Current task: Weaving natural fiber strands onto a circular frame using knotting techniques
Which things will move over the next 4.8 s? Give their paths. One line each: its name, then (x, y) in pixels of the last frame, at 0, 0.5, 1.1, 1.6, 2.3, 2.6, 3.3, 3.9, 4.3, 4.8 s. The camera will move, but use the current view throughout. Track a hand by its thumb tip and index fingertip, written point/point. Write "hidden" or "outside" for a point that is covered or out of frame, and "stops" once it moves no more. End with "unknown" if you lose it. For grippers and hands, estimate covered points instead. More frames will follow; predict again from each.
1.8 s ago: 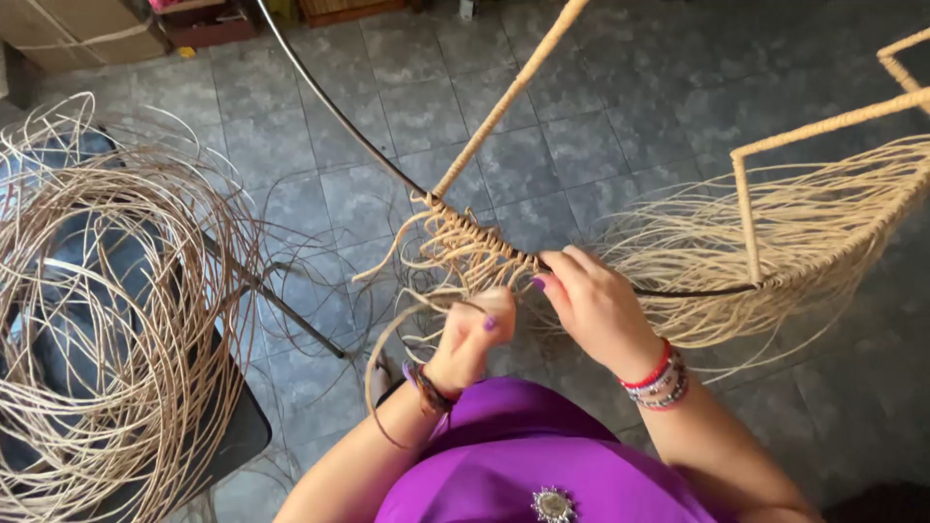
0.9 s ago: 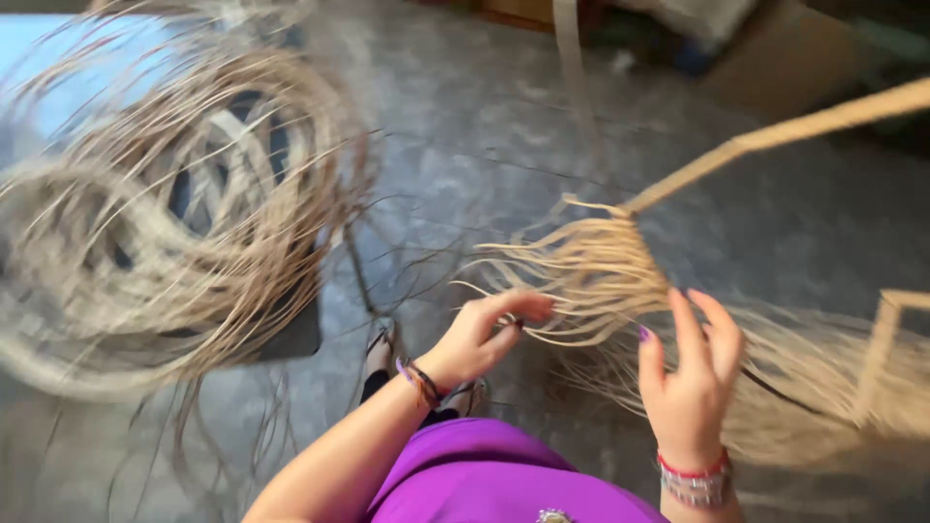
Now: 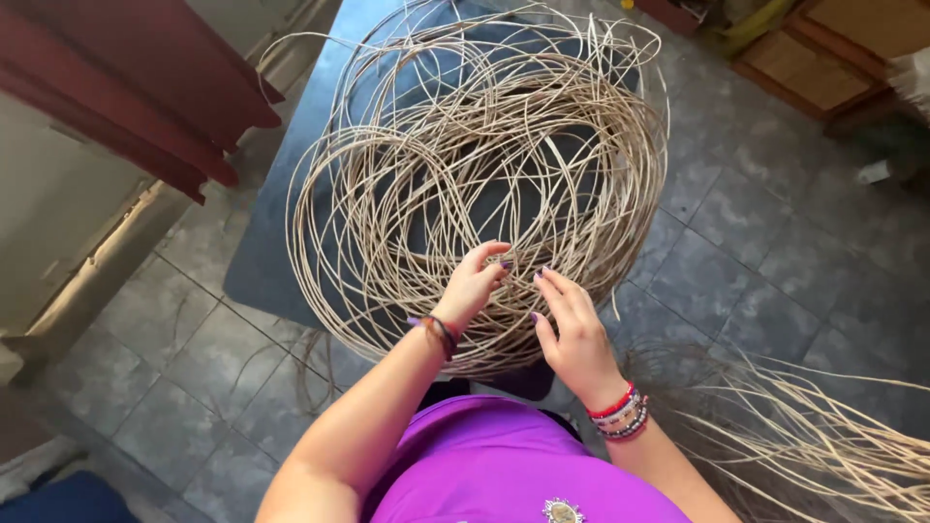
thin tan fiber strand: hidden (567, 256) (596, 292) (531, 396) (514, 277) (548, 296) (567, 373) (626, 429) (609, 451) (618, 487)
left hand: (504, 270)/(511, 253) (515, 241)/(527, 228) (582, 326)/(605, 337) (497, 286)/(511, 299) (463, 206)/(482, 221) (508, 273)/(542, 275) (540, 272)/(573, 287) (590, 339)/(637, 345) (588, 324)/(631, 346) (641, 466)/(659, 483)
right hand: (538, 312)/(536, 278) (548, 274)/(566, 243) (613, 244)/(602, 241) (658, 321)/(645, 333) (618, 369)/(602, 382) (598, 365)/(580, 377) (608, 437)/(603, 425) (651, 499)/(640, 484) outside/(632, 518) outside/(615, 504)

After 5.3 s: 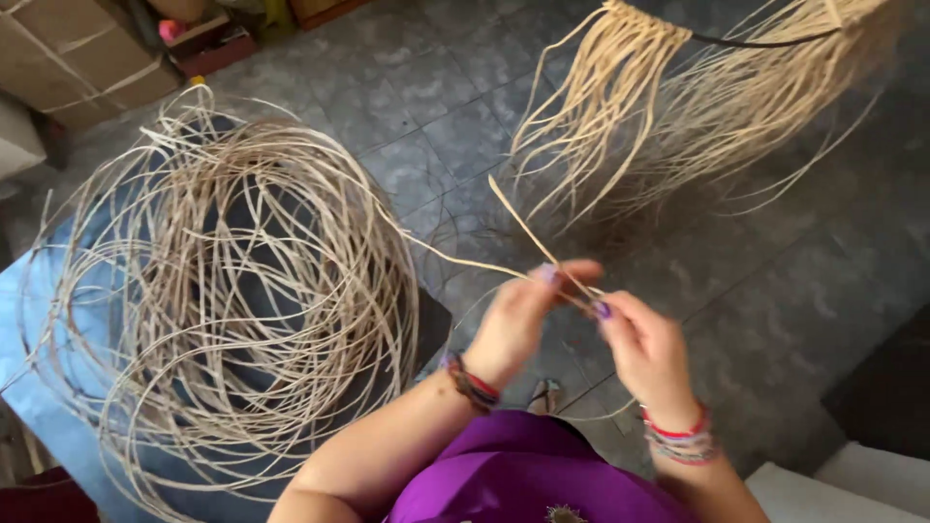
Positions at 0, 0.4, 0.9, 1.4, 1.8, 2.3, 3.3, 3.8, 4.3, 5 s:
thin tan fiber strand: (574, 298) (682, 308) (775, 304) (776, 250) (767, 211) (833, 158) (789, 142) (778, 143) (758, 148) (727, 155)
left hand: (553, 269)/(592, 264) (660, 262)/(694, 264) (662, 233)/(680, 213) (764, 195)/(795, 194) (774, 145)/(791, 175) (825, 211)/(860, 139) (670, 183)/(664, 181) (670, 175)/(662, 174) (680, 180)/(674, 177) (673, 162)/(671, 161)
right hand: (605, 315)/(597, 304) (711, 326)/(698, 316) (827, 311)/(804, 316) (782, 271)/(762, 283) (772, 245)/(741, 253) (801, 198)/(789, 206) (880, 139)/(863, 142) (868, 127)/(854, 140) (828, 133)/(820, 144) (775, 155)/(778, 170)

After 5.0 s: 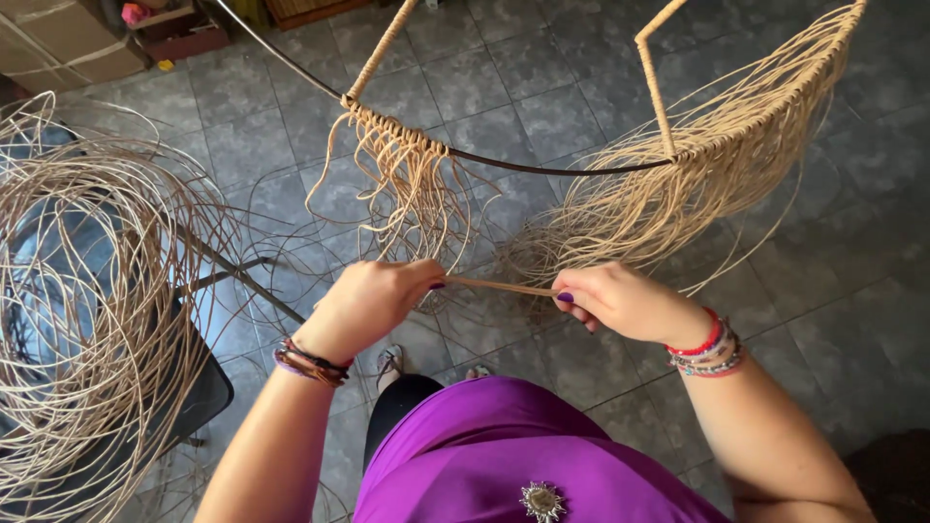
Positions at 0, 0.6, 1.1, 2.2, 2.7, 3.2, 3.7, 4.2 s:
thin tan fiber strand: (506, 286) (572, 267) (491, 166) (525, 221) (511, 206) (504, 203) (507, 200) (500, 198)
left hand: (430, 285)/(437, 281) (492, 305)/(478, 235) (493, 229)/(484, 164) (504, 166)/(500, 170) (404, 219)/(406, 230) (432, 178)/(425, 168) (319, 181)/(313, 176) (416, 181)/(403, 157)
right hand: (567, 295)/(568, 314) (606, 250)/(582, 244) (511, 158)/(509, 156) (545, 235)/(536, 229) (535, 228)/(525, 232) (525, 234)/(508, 231) (529, 229)/(507, 227) (521, 229)/(499, 225)

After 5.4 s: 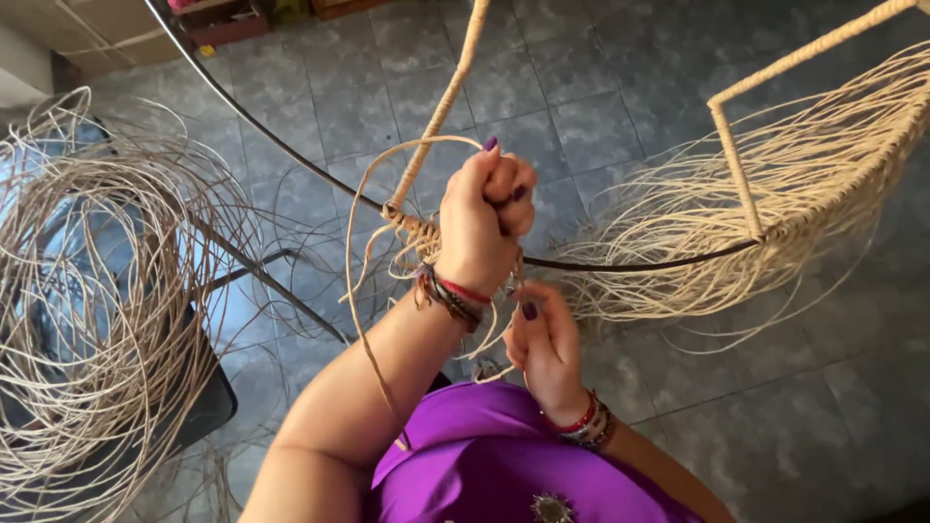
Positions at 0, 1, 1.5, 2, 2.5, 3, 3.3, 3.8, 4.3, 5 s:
thin tan fiber strand: (514, 273) (473, 286) (452, 313) (452, 289) hidden hidden hidden hidden hidden hidden
thin tan fiber strand: hidden hidden hidden hidden hidden (141, 389) (161, 382) (174, 377) (153, 441) (76, 383)
left hand: (494, 147)/(481, 197) (433, 326)/(454, 366) (435, 370)/(438, 402) (432, 311)/(472, 292) (271, 376)/(274, 340) (77, 423)/(79, 396) (134, 422)/(160, 416) (146, 408)/(180, 389) outside outside
right hand: (533, 306)/(520, 296) (488, 333)/(486, 325) (483, 284)/(483, 281) (489, 246)/(495, 243) (345, 342)/(325, 321) (185, 380)/(173, 355) (184, 360)/(183, 336) (180, 362)/(176, 334) (184, 307)/(174, 314) (145, 348)/(153, 361)

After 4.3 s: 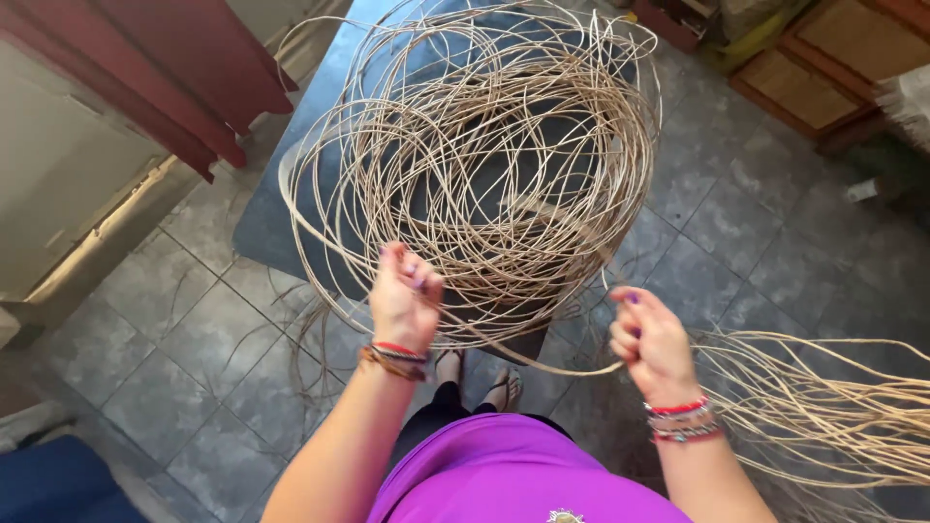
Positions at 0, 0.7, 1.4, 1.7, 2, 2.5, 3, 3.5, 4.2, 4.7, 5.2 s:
thin tan fiber strand: (530, 363) (596, 317) (616, 288) (626, 321) (633, 297) (634, 306) (641, 321) (687, 440) outside outside outside
left hand: (381, 246)/(400, 247) (531, 237)/(554, 224) (591, 356)/(600, 344) (553, 203)/(569, 239) (623, 383)/(635, 358) (621, 394)/(638, 373) (624, 399)/(605, 410) (651, 306)/(632, 359) (757, 439)/(746, 434) outside outside
right hand: (629, 299)/(618, 295) (643, 337)/(629, 345) (647, 289)/(632, 295) (676, 338)/(664, 340) (670, 309)/(655, 315) (664, 309)/(650, 315) (669, 317)/(654, 322) (700, 469)/(691, 458) outside outside outside

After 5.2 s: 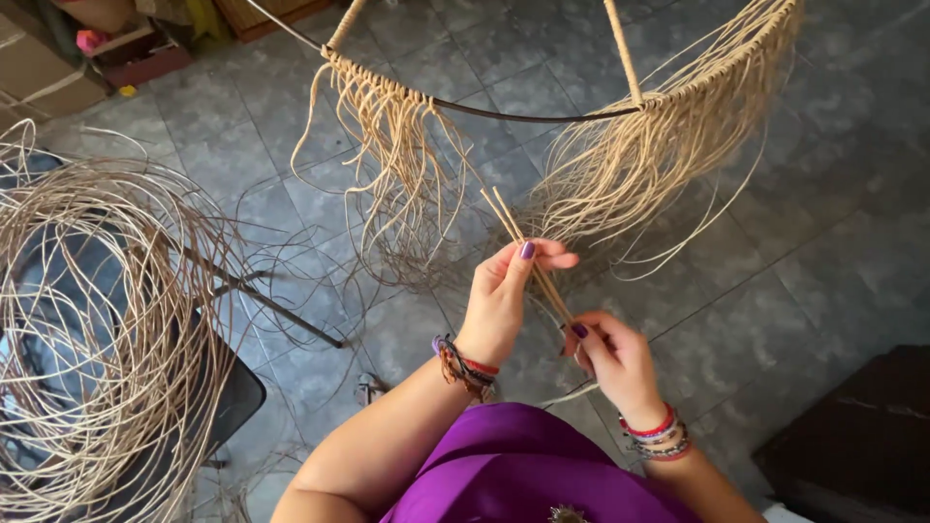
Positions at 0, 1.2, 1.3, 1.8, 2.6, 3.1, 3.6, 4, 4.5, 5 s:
thin tan fiber strand: (557, 302) (588, 293) (584, 291) (578, 293) (556, 302) (530, 283) (487, 246) (546, 181) (475, 115) (482, 130)
left hand: (525, 244)/(561, 241) (449, 298)/(433, 299) (463, 307)/(461, 285) (453, 317)/(458, 307) (549, 336)/(548, 269) (456, 287)/(458, 285) (406, 250)/(407, 248) (462, 270)/(475, 240) (498, 175)/(468, 118) (499, 163)/(484, 131)
right hand: (580, 324)/(568, 327) (693, 313)/(683, 312) (673, 312)/(663, 312) (674, 299)/(662, 299) (566, 303)/(567, 308) (604, 287)/(587, 288) (572, 257)/(555, 246) (579, 183)/(562, 178) (503, 113)/(505, 114) (506, 123)/(497, 114)

